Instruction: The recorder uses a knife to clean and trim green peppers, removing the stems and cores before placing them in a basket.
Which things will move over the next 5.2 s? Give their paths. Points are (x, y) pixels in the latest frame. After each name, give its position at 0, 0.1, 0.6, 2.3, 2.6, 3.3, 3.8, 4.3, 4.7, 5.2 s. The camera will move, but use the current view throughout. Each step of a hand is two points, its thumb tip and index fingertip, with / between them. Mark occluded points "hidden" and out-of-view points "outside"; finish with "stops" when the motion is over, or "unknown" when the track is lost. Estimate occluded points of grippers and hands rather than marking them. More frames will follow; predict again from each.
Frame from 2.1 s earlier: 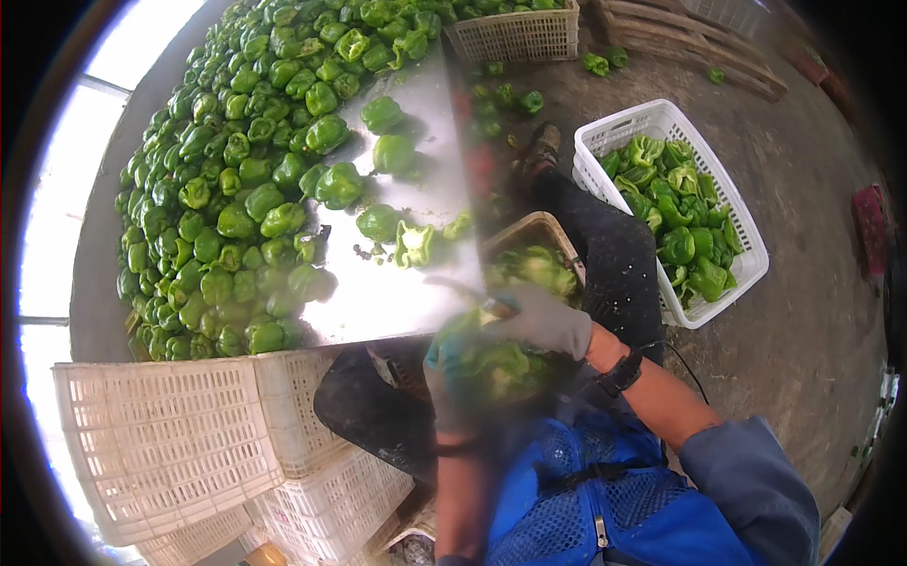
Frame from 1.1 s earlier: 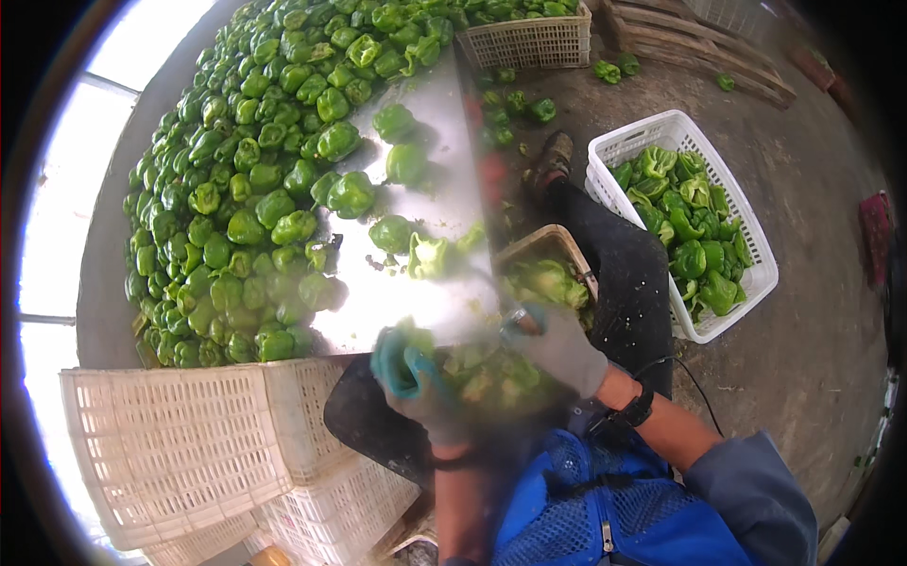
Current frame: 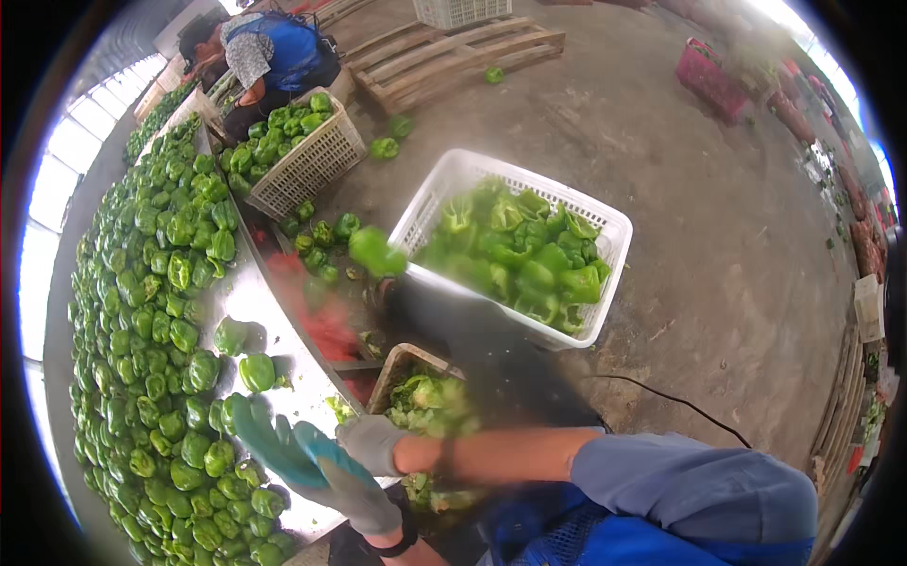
curved knife: hidden hidden (369, 468) (407, 421) (425, 384) (411, 473) (413, 395) (426, 391) (421, 398) (379, 468)
green pepper half: (353, 466) (358, 467) hidden (421, 492) (411, 499) (408, 498) (357, 459) (367, 328) hidden hidden
green bell pepper: (285, 458) (285, 458) (285, 458) (285, 458) (285, 458) (285, 458) (285, 458) (285, 458) (308, 457) (344, 483)
left hand: (292, 441)/(244, 420) (306, 486)/(273, 479) (386, 485)/(365, 474) (434, 488)/(399, 469) (409, 496)/(387, 473) (433, 480)/(401, 466) (379, 459)/(337, 449) (351, 381)/(302, 368) (316, 450)/(288, 444) (360, 475)/(325, 480)
right hand: (343, 463)/(341, 449) (350, 453)/(349, 440) (376, 478)/(376, 464) (434, 454)/(423, 451) (438, 421)/(434, 409) (415, 477)/(407, 470) (431, 423)/(437, 421) (434, 421)/(438, 420) (435, 422)/(438, 411) (387, 477)/(386, 462)

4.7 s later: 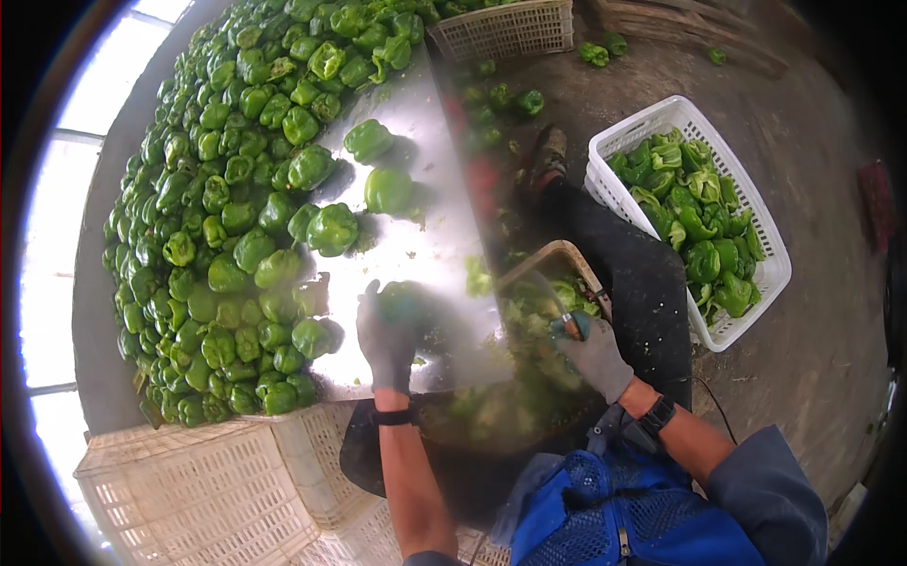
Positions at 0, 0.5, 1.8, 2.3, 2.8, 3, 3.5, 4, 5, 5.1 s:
curved knife: (557, 304) (481, 354) hidden hidden (507, 325) (499, 325) (480, 324) (521, 324) (658, 236) (682, 241)
green bell pepper: (402, 304) (439, 350) (443, 386) (467, 385) (505, 349) (627, 247) hidden hidden hidden hidden
cut green pepper piece: hidden hidden (439, 316) (426, 325) (432, 324) (453, 340) (484, 372) (512, 386) hidden hidden
large green bell pepper: (333, 229) (333, 229) (333, 229) (333, 229) (333, 229) (333, 229) (333, 229) (333, 229) (288, 249) (361, 230)
left hand: (414, 300)/(382, 279) (454, 351)/(407, 338) (425, 382)/(420, 359) (455, 394)/(445, 356) (429, 340)/(410, 316) (459, 348)/(443, 329) (485, 378)/(477, 360) (500, 383)/(501, 370) (280, 245)/(272, 238) (368, 217)/(337, 209)
right hand: (557, 337)/(564, 327) (485, 369)/(491, 351) (454, 336)/(462, 332) (472, 396)/(460, 368) (534, 360)/(541, 345) (638, 274)/(644, 256) (493, 360)/(502, 342) (531, 385)/(536, 358) (653, 273)/(653, 255) (677, 279)/(678, 262)

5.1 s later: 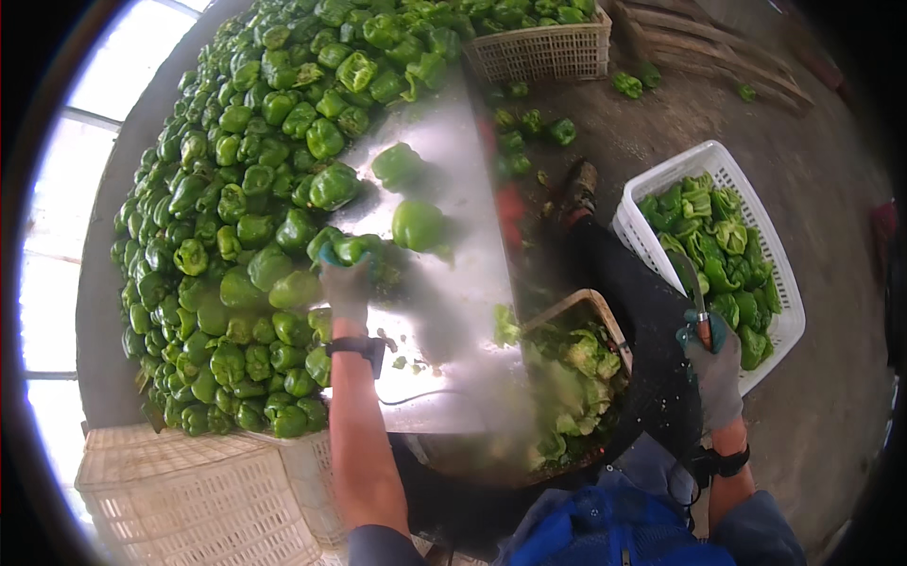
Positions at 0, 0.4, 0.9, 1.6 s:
curved knife: (697, 296) (631, 317) (501, 391) hidden
large green bell pepper: (361, 259) (394, 332) (450, 393) (467, 390)
left hand: (370, 247)/(337, 235) (425, 352)/(384, 314) (462, 406)/(442, 392) (479, 407)/(433, 387)
right hand: (689, 334)/(691, 316) (632, 358)/(635, 344) (501, 417)/(496, 381) (495, 407)/(498, 392)

